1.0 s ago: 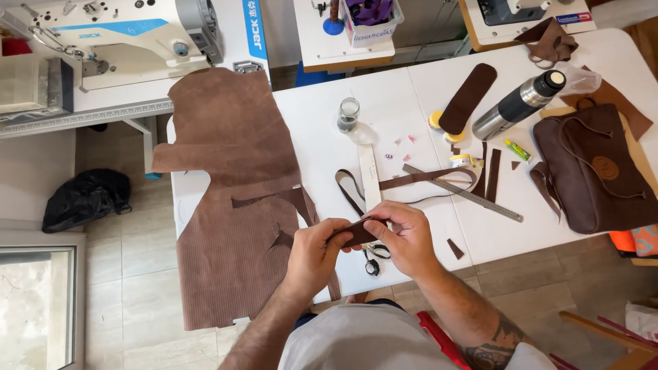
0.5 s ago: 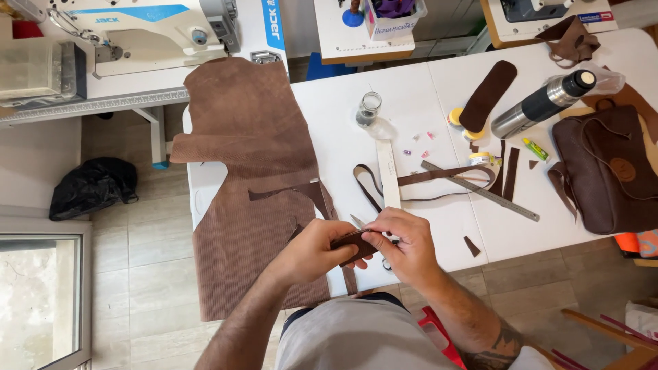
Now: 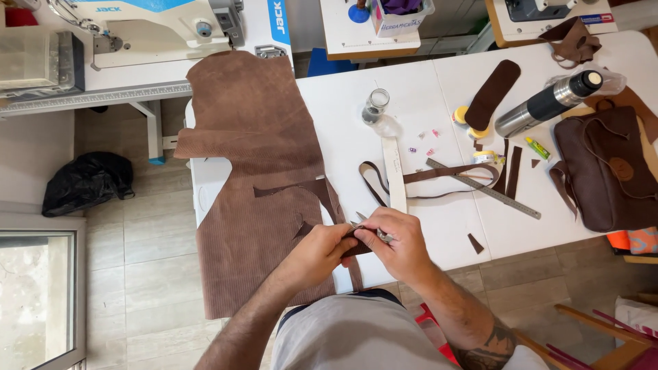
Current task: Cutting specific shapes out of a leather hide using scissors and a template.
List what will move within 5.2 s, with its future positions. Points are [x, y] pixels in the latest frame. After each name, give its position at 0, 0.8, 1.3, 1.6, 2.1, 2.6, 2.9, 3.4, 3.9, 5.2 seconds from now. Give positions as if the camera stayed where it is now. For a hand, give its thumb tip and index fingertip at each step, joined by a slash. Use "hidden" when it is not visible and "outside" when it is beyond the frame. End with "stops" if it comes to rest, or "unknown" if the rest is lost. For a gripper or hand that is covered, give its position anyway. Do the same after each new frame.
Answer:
large metal scissors with black handles: [374, 229] [382, 237] [387, 243] [386, 291] stops
small rectangular brown leather piece: [359, 244] [307, 247] [299, 243] [297, 232] [303, 237] [319, 245] [321, 246] [331, 255] [335, 259] [342, 264]
left hand: [352, 240]/[349, 255] [303, 250]/[313, 257] [301, 239]/[309, 253] [297, 228]/[308, 246] [302, 235]/[314, 249] [319, 243]/[331, 253] [321, 246]/[335, 253] [335, 256]/[339, 276] [337, 256]/[348, 270] [346, 262]/[347, 286]
right hand: [355, 229]/[356, 229] [394, 256]/[396, 241] [397, 275]/[381, 249] [405, 330]/[386, 317] [405, 330]/[388, 322] [404, 328]/[385, 317] [408, 324]/[390, 314] [401, 331]/[383, 315] [399, 326]/[390, 319] [401, 315]/[400, 311]

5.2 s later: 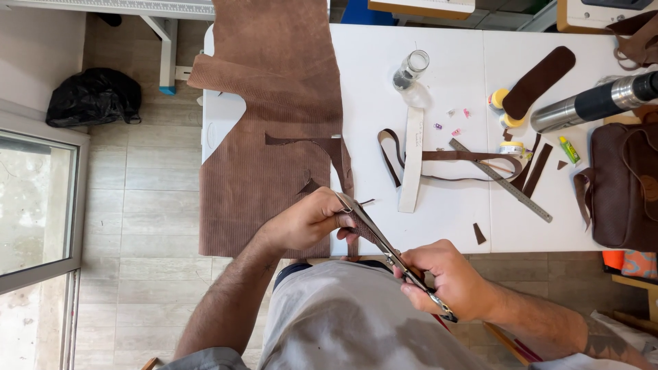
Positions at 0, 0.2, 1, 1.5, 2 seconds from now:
large metal scissors with black handles: [396, 258] [391, 252] [402, 175] [369, 190] [354, 186]
small rectangular brown leather piece: [356, 221] [360, 224] [321, 181] [277, 168] [280, 206]
brown leather scrap with pointed tail: hidden hidden [344, 208] [327, 200] [327, 200]
left hand: [361, 219]/[356, 245] [366, 221]/[353, 245] [322, 183]/[333, 192] [264, 166]/[280, 160] [278, 206]/[286, 204]
right hand: [403, 284]/[403, 280] [397, 284]/[399, 280] [393, 205]/[402, 189] [368, 215]/[380, 195] [293, 203]/[289, 199]

